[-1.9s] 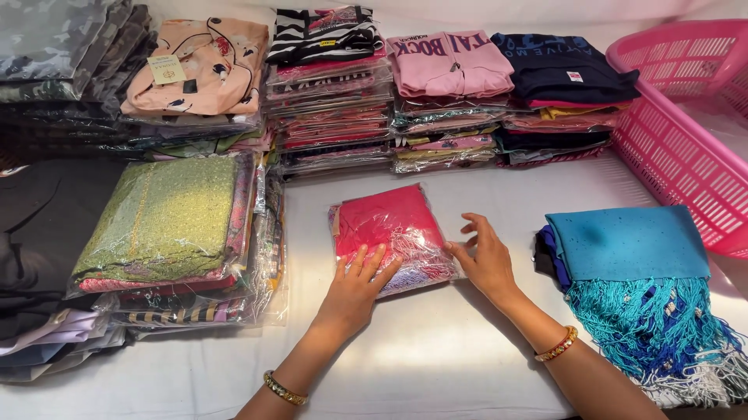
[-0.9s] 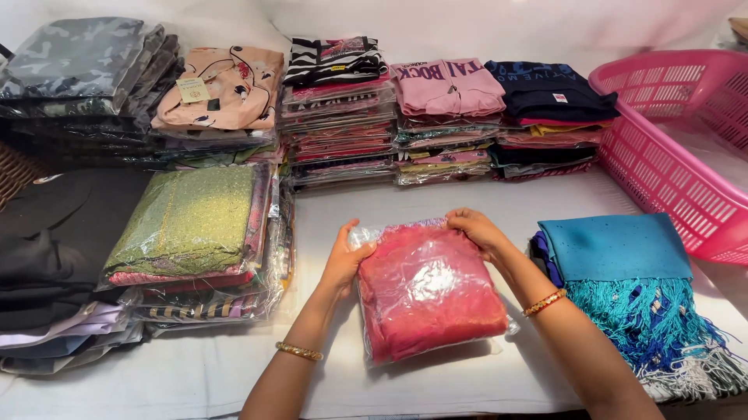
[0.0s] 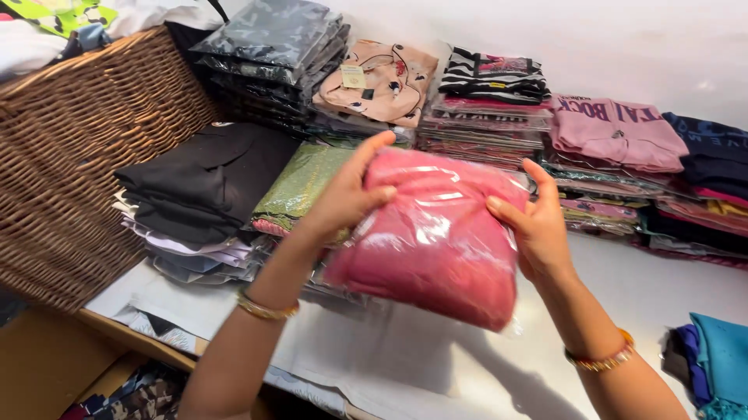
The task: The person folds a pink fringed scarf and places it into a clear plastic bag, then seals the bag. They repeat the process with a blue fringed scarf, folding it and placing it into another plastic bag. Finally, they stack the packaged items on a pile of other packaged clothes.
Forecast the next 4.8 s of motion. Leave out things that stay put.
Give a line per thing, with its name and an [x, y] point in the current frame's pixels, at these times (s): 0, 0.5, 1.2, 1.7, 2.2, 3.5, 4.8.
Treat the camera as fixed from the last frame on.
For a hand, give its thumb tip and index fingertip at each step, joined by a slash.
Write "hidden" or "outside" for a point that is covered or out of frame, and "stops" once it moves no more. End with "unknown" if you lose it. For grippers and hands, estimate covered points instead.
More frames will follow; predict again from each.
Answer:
pink scarf packed in clear plastic: [430, 237] [335, 175] [339, 183] [423, 187] stops
clear plastic bag: hidden hidden hidden hidden hidden outside [565, 278]
left hand: [393, 196]/[393, 142] [313, 160]/[316, 131] [348, 176]/[346, 143] [460, 265]/[481, 216] [575, 386]/[604, 336] [574, 373]/[595, 335] [545, 368]/[564, 327]
right hand: [492, 203]/[520, 165] [370, 162]/[404, 136] [505, 278]/[511, 237] outside outside outside [739, 344]/[727, 317]

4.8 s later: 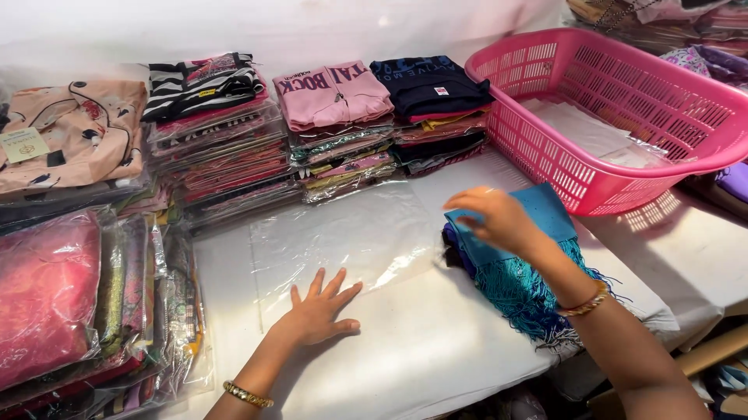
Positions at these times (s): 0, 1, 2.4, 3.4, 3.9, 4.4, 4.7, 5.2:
blue fringed scarf bundle: [522, 257] [513, 261] [384, 162] [393, 266] [386, 272] [380, 272] [368, 303] [391, 320]
left hand: [364, 332]/[365, 285] [483, 250]/[458, 238] [355, 181]/[305, 117] [346, 257]/[323, 244] [380, 333]/[374, 318] [360, 311]/[382, 310] [353, 311]/[371, 304] [362, 319]/[379, 311]
right hand: [459, 230]/[446, 215] [532, 236]/[531, 224] [417, 176]/[418, 140] [430, 245]/[441, 219] [414, 329]/[367, 263] [402, 305]/[361, 259] [392, 350]/[358, 289] [415, 297]/[401, 299]

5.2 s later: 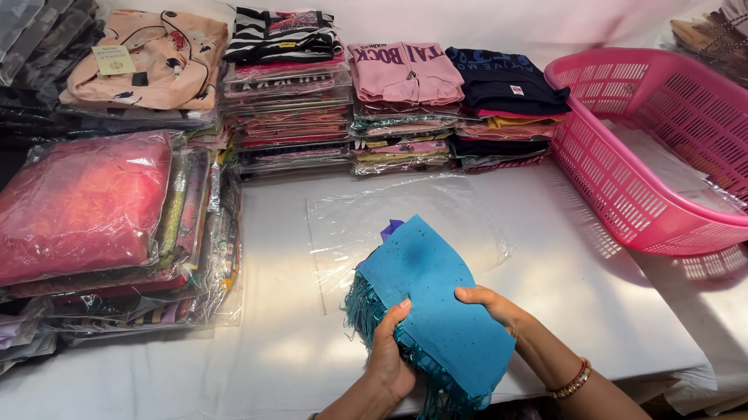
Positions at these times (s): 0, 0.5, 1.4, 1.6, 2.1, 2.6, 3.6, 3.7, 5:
blue fringed scarf bundle: [430, 309] [455, 304] [444, 327] [466, 326] [606, 310] [618, 305] [600, 295] [583, 291] [496, 312]
clear plastic bag: [392, 228] [392, 228] [392, 228] [392, 228] [397, 234] [401, 256] [364, 262] [365, 265] [342, 262]
left hand: [405, 301]/[417, 298] [385, 302]/[395, 302] [389, 308]/[413, 304] [416, 292]/[417, 292] [349, 295]/[357, 258] [376, 327]/[385, 284] [383, 294]/[401, 285] [393, 302]/[399, 295] [391, 282]/[414, 275]
right hand: [458, 292]/[438, 292] [489, 301]/[462, 297] [463, 334]/[434, 329] [495, 334]/[460, 321] [618, 326]/[591, 307] [644, 321]/[617, 297] [615, 313]/[593, 292] [599, 306]/[577, 287] [523, 312]/[516, 303]

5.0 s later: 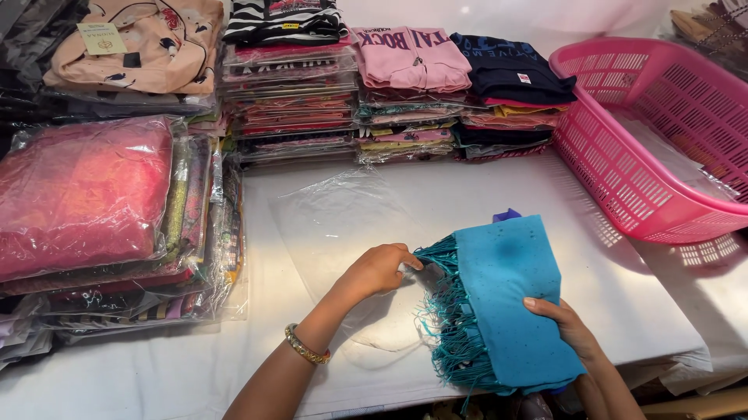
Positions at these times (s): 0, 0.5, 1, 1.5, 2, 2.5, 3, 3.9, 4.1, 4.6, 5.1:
blue fringed scarf bundle: [500, 303] [646, 273] [471, 290] [463, 288] [427, 265] [400, 239] [391, 246] [400, 239] [400, 237] [398, 240] [381, 235]
clear plastic bag: [356, 257] [390, 258] [368, 247] [373, 247] [367, 242] [375, 239] [378, 256] [388, 261] [389, 258] [398, 261] [401, 266]
left hand: [395, 275]/[419, 268] [425, 274]/[453, 255] [421, 265]/[436, 247] [448, 271]/[473, 252] [427, 263]/[451, 241] [439, 273]/[457, 249] [443, 315]/[465, 278] [439, 304]/[477, 280] [433, 290]/[470, 259] [448, 299]/[477, 270] [423, 310]/[464, 275]
right hand: [529, 303]/[519, 294] [655, 280]/[659, 267] [463, 324]/[442, 293] [428, 319]/[427, 305] [390, 298]/[373, 277] [367, 274]/[343, 247] [358, 277]/[332, 250] [463, 289]/[462, 272] [451, 293]/[453, 272] [423, 303]/[419, 281] [376, 282]/[363, 260]

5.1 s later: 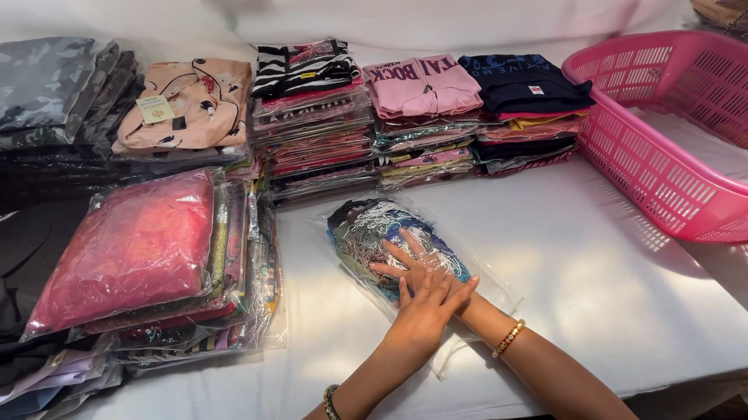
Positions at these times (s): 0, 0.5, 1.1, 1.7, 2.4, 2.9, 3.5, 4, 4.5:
blue fringed scarf bundle: [394, 247] [391, 250] [386, 238] [381, 233] [386, 237] [397, 262] [399, 259] [398, 257] [398, 248]
clear plastic bag: [415, 274] [415, 280] [403, 277] [407, 269] [411, 269] [404, 279] [399, 262] [395, 259] [396, 252]
left hand: [440, 316]/[474, 278] [429, 344]/[456, 299] [418, 244]/[404, 208] [418, 236]/[407, 204] [400, 330]/[427, 293] [366, 345]/[382, 325] [353, 293]/[356, 302] [358, 300]/[351, 271] [391, 292]/[412, 249]
right hand: [398, 293]/[383, 273] [411, 328]/[396, 286] [450, 331]/[441, 285] [431, 294]/[433, 245] [515, 251]/[494, 227] [488, 300]/[481, 299] [466, 258]/[464, 270] [450, 257]/[465, 274] [456, 255]/[461, 265]

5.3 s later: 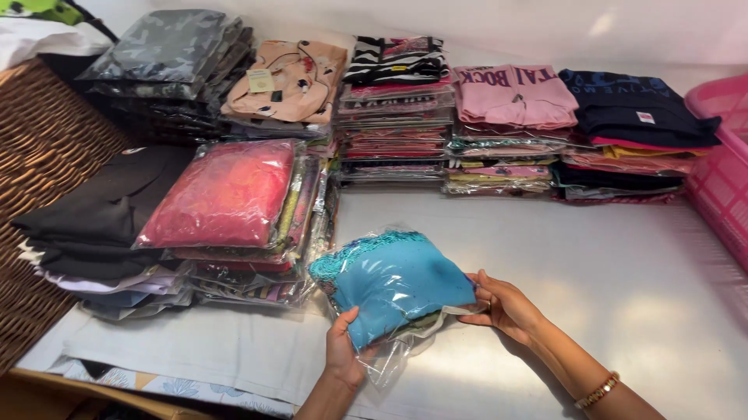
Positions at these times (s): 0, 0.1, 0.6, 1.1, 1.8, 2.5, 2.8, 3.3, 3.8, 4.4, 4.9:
blue fringed scarf bundle: [395, 286] [408, 285] [362, 256] [221, 174] [219, 181] [210, 182] stops
clear plastic bag: [393, 295] [407, 294] [363, 259] [225, 176] [224, 183] [215, 183] stops
left hand: [355, 307]/[373, 300] [363, 313]/[385, 305] [303, 290]/[322, 267] [186, 197]/[181, 199] [162, 255]/[134, 247] [248, 169]/[238, 139] [248, 170]/[234, 140] [242, 164]/[222, 121] [436, 267]/[445, 207] [388, 275]/[375, 243] [214, 301]/[213, 287]
right hand: [474, 276]/[462, 282] [482, 272]/[465, 290] [427, 223]/[415, 199] [275, 120]/[286, 117] [305, 118]/[303, 113] [233, 195]/[236, 148] [234, 196]/[235, 151] [444, 271]/[444, 233] [547, 312]/[560, 276] [595, 276]/[612, 250] [566, 258]/[579, 241]

